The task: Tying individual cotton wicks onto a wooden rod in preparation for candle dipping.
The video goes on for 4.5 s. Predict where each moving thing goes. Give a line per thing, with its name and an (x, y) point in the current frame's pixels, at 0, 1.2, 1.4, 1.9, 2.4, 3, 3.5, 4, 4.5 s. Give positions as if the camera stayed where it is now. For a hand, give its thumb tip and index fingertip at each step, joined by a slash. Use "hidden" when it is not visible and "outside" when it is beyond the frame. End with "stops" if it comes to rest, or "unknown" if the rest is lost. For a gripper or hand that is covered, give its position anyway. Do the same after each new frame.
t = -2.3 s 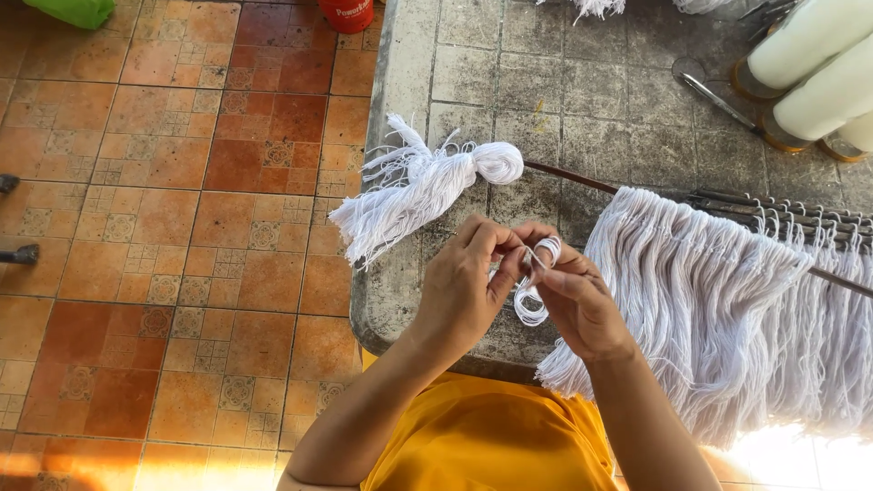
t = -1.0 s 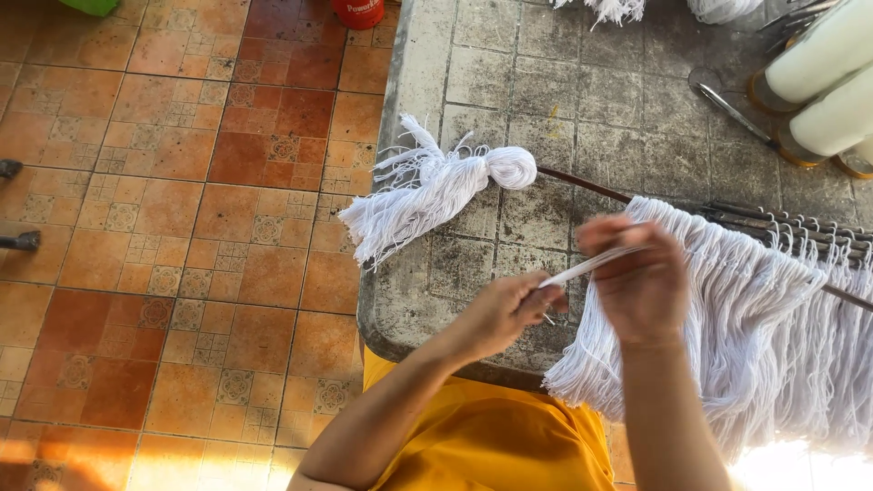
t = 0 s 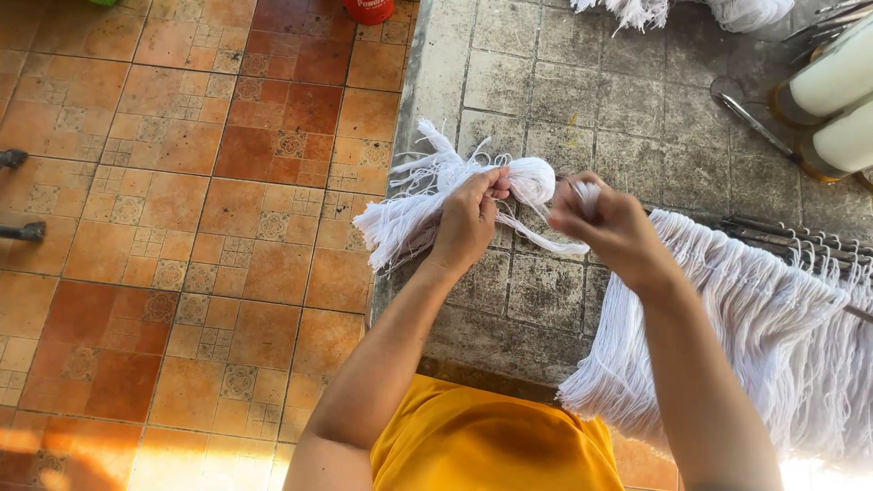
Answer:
small looped bunch of white cotton wicks: (570, 235) (613, 306) (618, 329) (615, 338) (693, 304) (590, 297) (586, 331) (588, 328) (578, 330)
single white cotton wick: (537, 209) (531, 288) (535, 288) (590, 290) (582, 255) (560, 320) (516, 345) (539, 314) (568, 306)
left hand: (484, 195)/(507, 173) (489, 309)/(485, 302) (487, 304)/(476, 297) (508, 296)/(502, 285) (451, 272)/(458, 266) (559, 347)/(569, 345) (554, 311)/(546, 306) (556, 297)/(557, 301) (577, 311)/(586, 304)
right hand: (543, 221)/(553, 228) (531, 300)/(539, 281) (502, 307)/(506, 279) (506, 304)/(510, 304) (703, 248)/(722, 234) (547, 313)/(546, 301) (565, 321)/(571, 317) (559, 316)/(568, 308) (583, 303)/(574, 308)

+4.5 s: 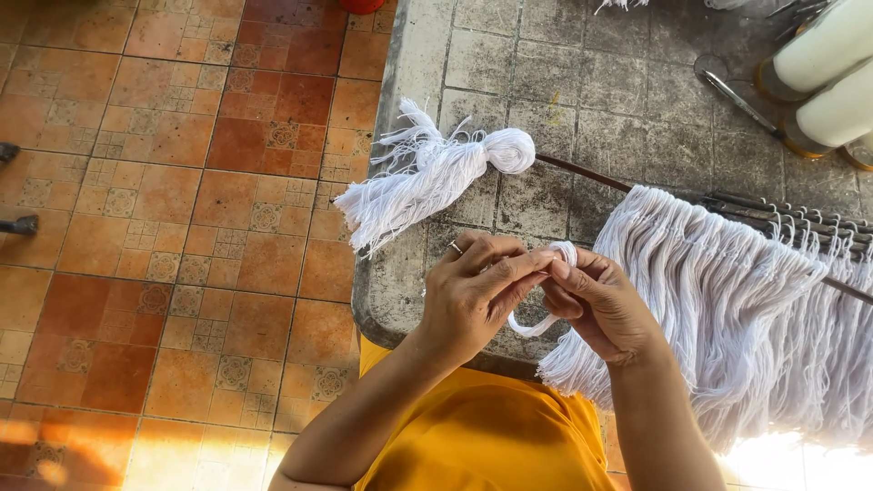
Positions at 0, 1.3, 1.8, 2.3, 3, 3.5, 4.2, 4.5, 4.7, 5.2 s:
small looped bunch of white cotton wicks: (548, 293) (536, 296) (538, 297) (541, 278) (569, 254) (562, 265) (559, 269) (559, 274) (560, 266) (562, 267)
single white cotton wick: (535, 266) (509, 273) (512, 265) hidden hidden hidden hidden hidden hidden hidden
left hand: (540, 267)/(547, 258) (501, 249)/(501, 246) (500, 252)/(497, 251) (532, 245)/(537, 241) (544, 277)/(547, 302) (534, 292)/(526, 312) (559, 270)/(557, 265) (548, 273)/(545, 268) (529, 262)/(535, 256) (531, 265)/(532, 258)
right hand: (553, 266)/(545, 272) (545, 273)/(535, 278) (532, 262)/(533, 264) (536, 269)/(530, 269) (632, 223)/(587, 201) (632, 217)/(588, 193) (612, 241)/(565, 215) (597, 244)/(559, 219) (546, 269)/(558, 214) (536, 266)/(550, 217)

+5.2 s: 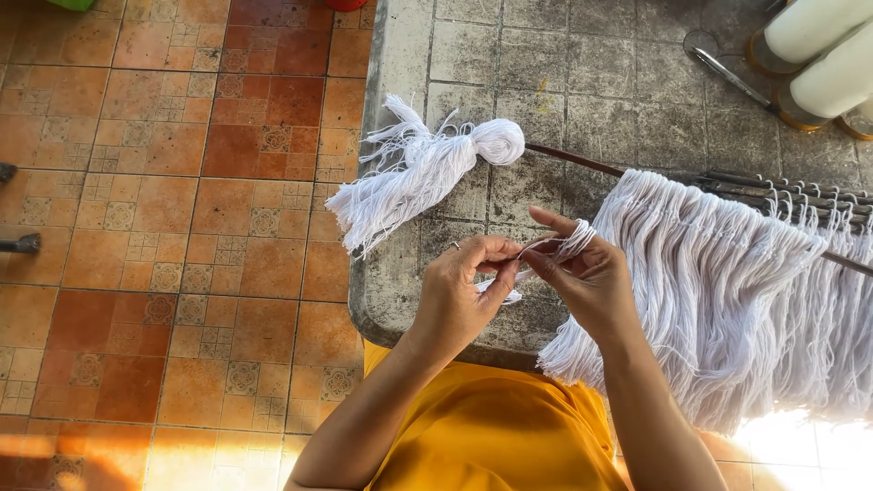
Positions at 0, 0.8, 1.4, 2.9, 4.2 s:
small looped bunch of white cotton wicks: (548, 262) (528, 284) (544, 222) (535, 222) (592, 258)
single white cotton wick: hidden hidden hidden (485, 168) (489, 263)
left hand: (516, 262)/(516, 255) (492, 261)/(498, 223) (463, 167)/(467, 166) (452, 175)/(462, 164) (419, 244)/(422, 239)
right hand: (521, 263)/(534, 212) (538, 259)/(506, 240) (531, 164)/(533, 160) (505, 179)/(505, 181) (534, 266)/(533, 251)

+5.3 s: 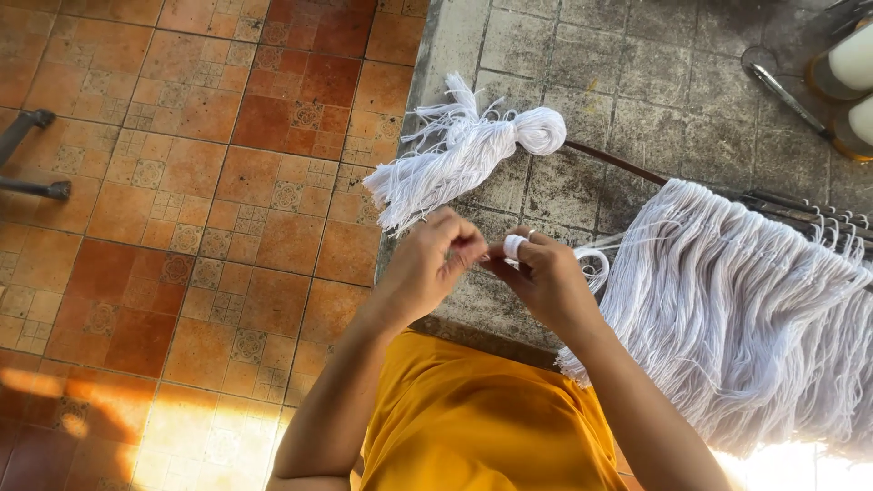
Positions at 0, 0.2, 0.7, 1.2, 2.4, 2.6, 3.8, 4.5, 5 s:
small looped bunch of white cotton wicks: (587, 263) (565, 246) (622, 251) (619, 262) (592, 274) (591, 274) (561, 283) (563, 285) (573, 284)
single white cotton wick: (546, 254) (570, 248) (567, 261) (543, 270) (574, 243) (574, 243) (565, 252) (559, 245) (571, 248)
left hand: (481, 247)/(476, 254) (540, 250)/(575, 241) (535, 247)/(537, 249) (567, 282)/(571, 281) (566, 252)/(562, 248) (567, 250)/(565, 250) (557, 248)/(556, 248) (537, 235)/(530, 233) (559, 248)/(557, 234)
right hand: (489, 261)/(486, 258) (521, 251)/(522, 239) (573, 257)/(589, 222) (551, 283)/(554, 272) (580, 251)/(584, 244) (581, 251)/(586, 243) (585, 246)/(572, 250) (586, 243)/(579, 255) (569, 252)/(575, 251)

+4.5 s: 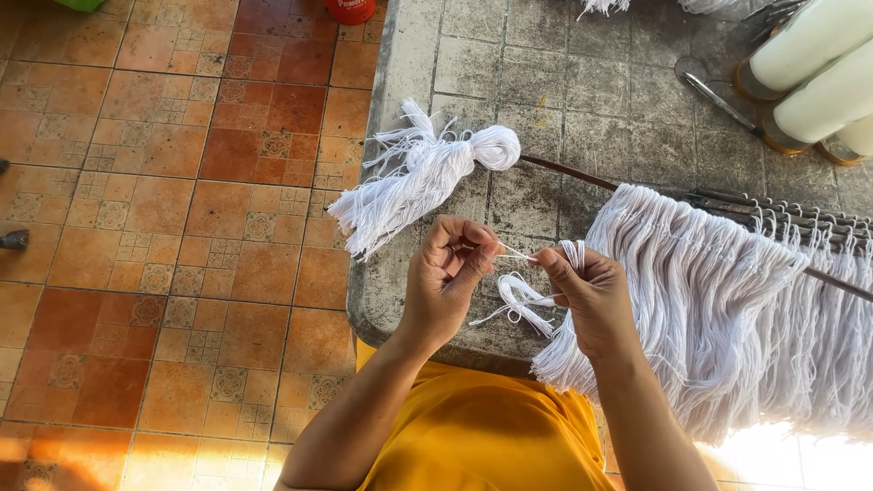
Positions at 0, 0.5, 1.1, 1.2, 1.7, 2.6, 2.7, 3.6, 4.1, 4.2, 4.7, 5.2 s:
small looped bunch of white cotton wicks: (525, 293) (531, 292) (533, 269) (540, 277) (534, 257) (503, 201) (497, 203) (611, 250) (571, 263) (568, 268) (565, 267) (532, 264)
single white cotton wick: hidden hidden hidden hidden hidden (482, 165) (483, 184) (534, 231) (485, 255) (482, 256) (473, 253) (473, 260)
left hand: (492, 248)/(485, 246) (513, 259)/(509, 246) (538, 247)/(538, 230) (576, 280)/(549, 254) (560, 258)/(546, 235) (461, 166)/(468, 161) (460, 165)/(469, 160) (446, 245)/(463, 236) (453, 259)/(444, 254) (454, 257)/(441, 254) (409, 261)/(398, 262) (438, 247)/(436, 245)
right hand: (543, 250)/(538, 263) (524, 262)/(530, 260) (580, 235)/(576, 260) (588, 233)/(571, 248) (566, 223)/(518, 212) (488, 185)/(492, 181) (497, 219)/(493, 216) (619, 208)/(631, 206) (483, 271)/(486, 258) (472, 271)/(478, 257) (469, 276)/(477, 260) (469, 281)/(470, 279)

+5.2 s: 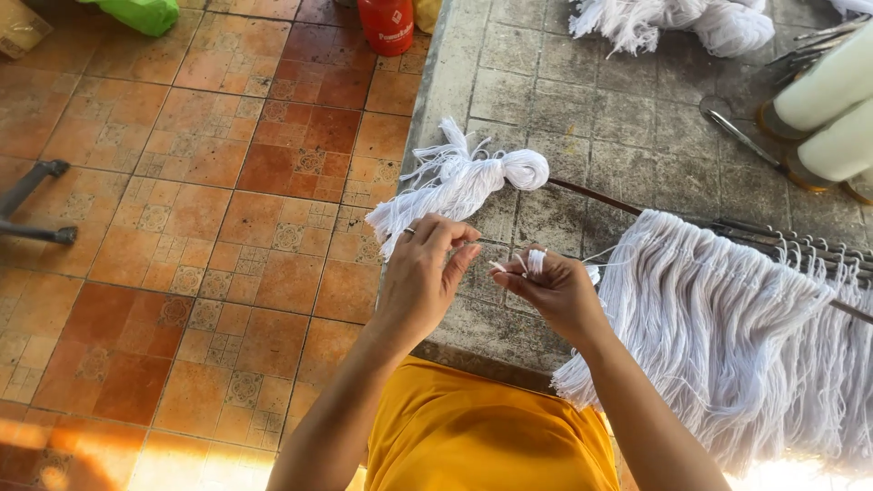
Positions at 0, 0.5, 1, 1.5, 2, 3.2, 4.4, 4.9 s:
small looped bunch of white cotton wicks: (559, 267) (550, 268) (563, 258) (605, 274) (564, 251) (577, 303) (594, 302) (581, 304)
single white cotton wick: (505, 259) (522, 274) (526, 253) (547, 267) (524, 258) (525, 268) (534, 287) (578, 257)
left hand: (475, 243)/(472, 242) (508, 262)/(502, 270) (543, 272)/(542, 242) (503, 266)/(503, 269) (510, 266)/(509, 270) (538, 275)/(560, 246) (564, 295)/(569, 273) (566, 254)/(562, 257)
right hand: (498, 280)/(499, 279) (510, 283)/(511, 280) (528, 269)/(530, 265) (579, 255)/(595, 229) (533, 256)/(540, 250) (565, 260)/(572, 257) (579, 255)/(579, 254) (581, 268)/(586, 270)

